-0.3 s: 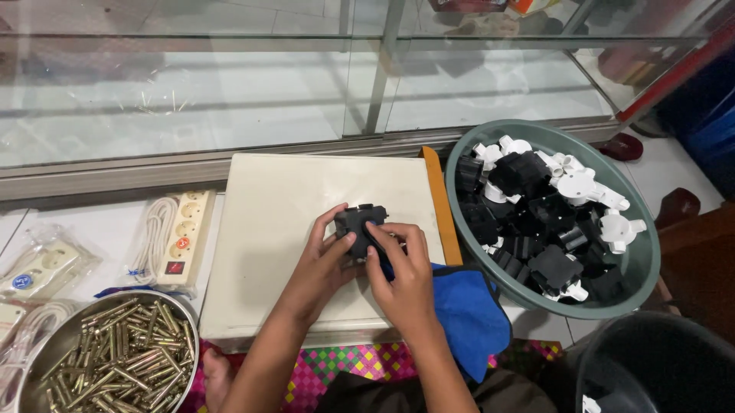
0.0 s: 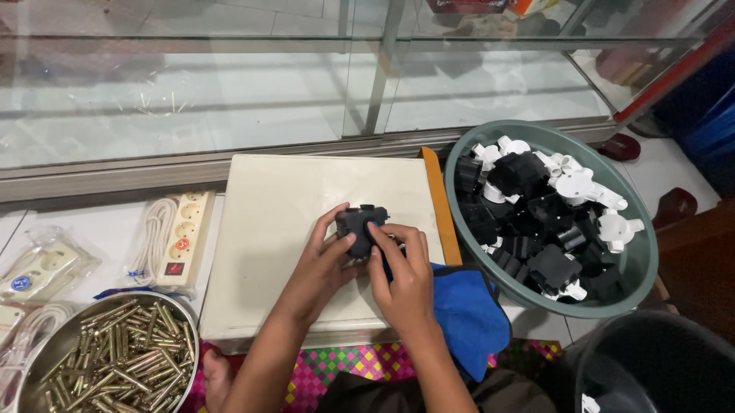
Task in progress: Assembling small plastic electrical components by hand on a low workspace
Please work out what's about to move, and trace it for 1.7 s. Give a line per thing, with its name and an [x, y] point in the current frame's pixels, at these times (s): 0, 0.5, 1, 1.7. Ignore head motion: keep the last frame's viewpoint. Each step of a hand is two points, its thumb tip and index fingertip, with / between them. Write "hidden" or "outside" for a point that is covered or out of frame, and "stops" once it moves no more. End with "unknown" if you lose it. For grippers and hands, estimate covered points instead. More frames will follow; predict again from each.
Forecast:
right hand: [376, 247]/[369, 224] [391, 243]/[393, 213] [371, 249]/[362, 231] [371, 249]/[362, 233]

